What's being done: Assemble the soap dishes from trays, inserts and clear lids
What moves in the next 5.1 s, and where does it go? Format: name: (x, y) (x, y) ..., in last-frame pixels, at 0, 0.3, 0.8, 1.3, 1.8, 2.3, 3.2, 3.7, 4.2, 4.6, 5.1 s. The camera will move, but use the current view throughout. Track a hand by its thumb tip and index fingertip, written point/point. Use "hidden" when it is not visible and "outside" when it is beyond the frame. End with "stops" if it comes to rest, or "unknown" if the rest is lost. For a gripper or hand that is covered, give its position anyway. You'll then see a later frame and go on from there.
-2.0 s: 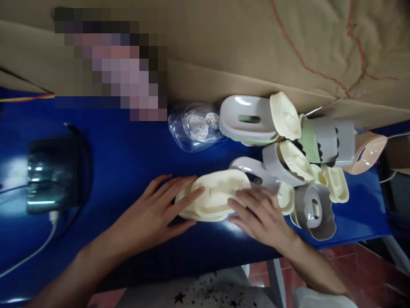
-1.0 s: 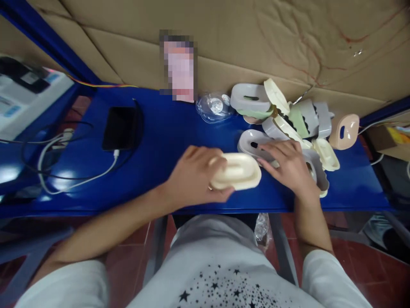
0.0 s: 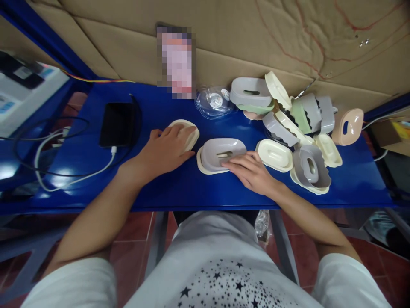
cream oval tray: (217, 163) (214, 172) hidden hidden hidden hidden hidden hidden hidden hidden hidden
large cream oval tray: (181, 137) (171, 136) (171, 136) (171, 136) (169, 132) (181, 134) (166, 129) stops
gray slotted insert: (224, 154) (219, 158) (219, 161) (219, 157) (219, 158) (219, 158) (216, 150) (214, 148) (214, 150) (218, 160) (222, 163)
clear lid with sticker: (214, 101) (214, 101) (214, 101) (214, 101) (214, 101) (214, 101) (214, 101) (211, 108) (219, 118) (218, 157) (222, 161)
left hand: (193, 149)/(198, 130) (217, 168)/(221, 142) (209, 192)/(230, 157) (213, 183)/(225, 151) (205, 147)/(201, 136) (187, 146)/(186, 130) (210, 168)/(218, 144) (208, 168)/(206, 127) (209, 172)/(206, 126) (213, 181)/(214, 130) (214, 183)/(222, 142)
right hand: (234, 170)/(221, 165) (231, 173)/(216, 172) (230, 173)/(217, 172) (227, 174)/(212, 171) (277, 137)/(278, 125) (245, 159)/(237, 148) (219, 114)/(215, 103) (219, 125)/(211, 92) (221, 137)/(218, 105) (220, 178)/(208, 150) (218, 183)/(212, 155)

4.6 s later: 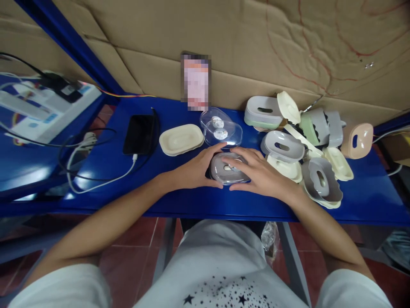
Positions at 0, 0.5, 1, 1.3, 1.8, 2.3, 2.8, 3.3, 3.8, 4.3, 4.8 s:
gray slotted insert: (230, 169) (234, 173) (186, 186) (173, 185) stops
clear lid with sticker: (230, 167) (234, 170) (185, 184) (172, 183) stops
gray slotted insert: (283, 145) (283, 145) (286, 146) (288, 156) (264, 177) (284, 172) (247, 196) (240, 196) (234, 192) stops
cream oval tray: (284, 168) (284, 168) (284, 168) (284, 168) (284, 168) (281, 192) (255, 213) (244, 216) hidden hidden hidden
clear lid with sticker: (224, 134) (224, 134) (224, 134) (224, 134) (224, 134) (224, 134) (224, 134) (224, 134) (224, 133) (230, 182) (235, 189)
left hand: (224, 189)/(227, 142) (225, 192)/(234, 153) (181, 200)/(177, 172) (173, 200)/(168, 182) (242, 208)/(252, 197) (261, 207)/(263, 199) (227, 213)/(234, 198) (193, 144)/(191, 133) (217, 148)/(228, 123) (228, 201)/(225, 168) (233, 207)/(234, 178)
right hand: (231, 187)/(221, 161) (228, 192)/(224, 164) (277, 160)/(278, 147) (282, 167)/(279, 157) (262, 193)/(257, 182) (283, 190)/(281, 177) (248, 215)/(237, 205) (249, 213)/(231, 205) (240, 212)/(224, 208) (255, 200)/(246, 187) (250, 204)/(250, 183)

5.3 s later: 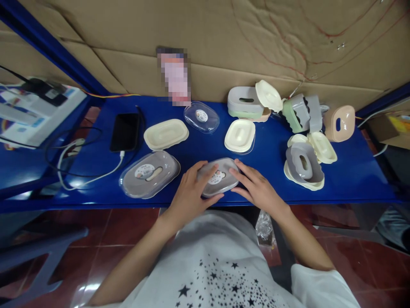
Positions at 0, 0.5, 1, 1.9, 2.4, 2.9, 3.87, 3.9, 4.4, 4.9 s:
gray slotted insert: (219, 178) (200, 162) (197, 160) stops
clear lid with sticker: (218, 176) (200, 160) (197, 158) stops
cream oval tray: (240, 136) (247, 141) (261, 156) (247, 174) (241, 184) (241, 184) hidden hidden hidden hidden
gray slotted insert: (304, 163) (304, 163) (304, 163) (304, 163) (273, 174) (260, 172) (241, 182) stops
clear lid with sticker: (242, 145) (246, 148) (251, 162) (235, 131) (235, 131) (235, 131) (235, 131) (235, 131) (252, 145) (242, 182)
left hand: (220, 193)/(218, 166) (207, 176)/(208, 153) (255, 187)/(251, 167) (238, 191)/(243, 178) (229, 197)/(231, 189) (230, 197)/(232, 174) (232, 198)/(233, 181) (232, 198)/(233, 181) (230, 198)/(231, 177) (232, 200)/(227, 169)
right hand: (233, 190)/(230, 168) (242, 162)/(239, 154) (264, 172)/(265, 169) (253, 190)/(250, 176) (299, 177)/(288, 169) (269, 164)/(262, 159) (247, 166)/(239, 156) (247, 163)/(238, 151) (271, 149)/(262, 143) (244, 194)/(235, 171)

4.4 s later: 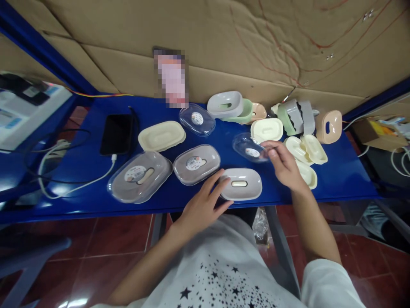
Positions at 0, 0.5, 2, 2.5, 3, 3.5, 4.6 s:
gray slotted insert: (240, 184) (241, 187) (237, 149) stops
clear lid with sticker: (250, 148) (241, 184) (237, 146) stops
cream oval tray: (266, 130) (266, 130) (258, 183) (236, 189) (224, 189) (219, 199) hidden
gray slotted insert: (225, 104) (225, 104) (225, 104) (225, 104) (224, 103) (241, 188) (227, 192)
left hand: (229, 201)/(230, 179) (231, 202)/(227, 171) (238, 207)/(248, 195) (220, 204)/(220, 198) (218, 205)/(218, 199) (217, 205)/(216, 177) (219, 210)/(222, 187)
right hand: (269, 151)/(260, 146) (243, 196)/(234, 174) (256, 204)/(245, 199) (221, 128)/(216, 123) (225, 110)/(230, 107) (251, 208)/(245, 199) (197, 134)/(196, 109)

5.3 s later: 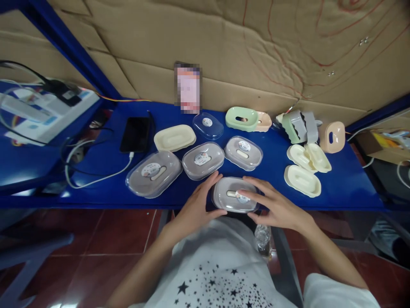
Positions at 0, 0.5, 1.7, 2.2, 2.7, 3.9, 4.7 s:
gray slotted insert: (235, 196) (232, 194) (247, 161) stops
clear lid with sticker: (236, 194) (233, 193) (249, 159) stops
cream oval tray: (302, 181) (302, 181) (262, 190) (232, 191) (225, 189) hidden hidden
green slotted insert: (242, 118) (242, 118) (242, 118) (241, 116) (242, 181) (232, 190) (233, 190)
clear lid with sticker: (208, 125) (208, 125) (208, 125) (208, 125) (208, 125) (213, 120) (234, 188)
left hand: (224, 210)/(218, 171) (225, 211)/(221, 175) (249, 209)/(252, 188) (220, 207)/(218, 198) (222, 206)/(217, 187) (222, 206)/(223, 190) (221, 208)/(221, 181)
right hand: (250, 212)/(238, 194) (245, 210)/(232, 192) (261, 209)/(252, 198) (235, 123)/(240, 118) (248, 201)/(240, 191) (214, 135)/(216, 115) (246, 206)/(236, 184)

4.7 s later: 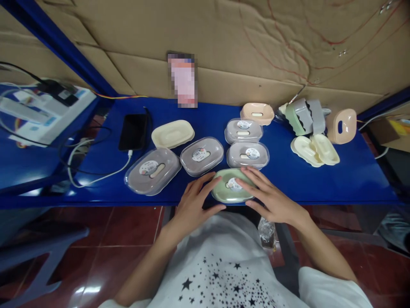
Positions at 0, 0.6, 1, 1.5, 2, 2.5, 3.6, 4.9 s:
green slotted insert: (233, 187) (232, 186) (231, 186) (231, 186) (294, 165) (277, 137) stops
clear lid with sticker: (234, 184) (233, 183) (232, 183) (232, 184) (295, 163) (279, 134) stops
cream oval tray: (306, 151) (306, 151) (306, 151) (306, 151) (306, 151) (308, 148) (314, 150) (268, 183)
left hand: (222, 204)/(221, 177) (223, 203)/(221, 175) (224, 203)/(221, 175) (226, 206)/(221, 175) (229, 201)/(234, 183) (228, 204)/(234, 191) (223, 209)/(221, 187) (246, 194)/(257, 188)
right hand: (248, 202)/(236, 180) (243, 202)/(227, 189) (238, 204)/(227, 187) (236, 204)/(226, 188) (292, 178)/(300, 161) (310, 144)/(303, 136) (267, 135)/(264, 121) (268, 107)/(263, 101)

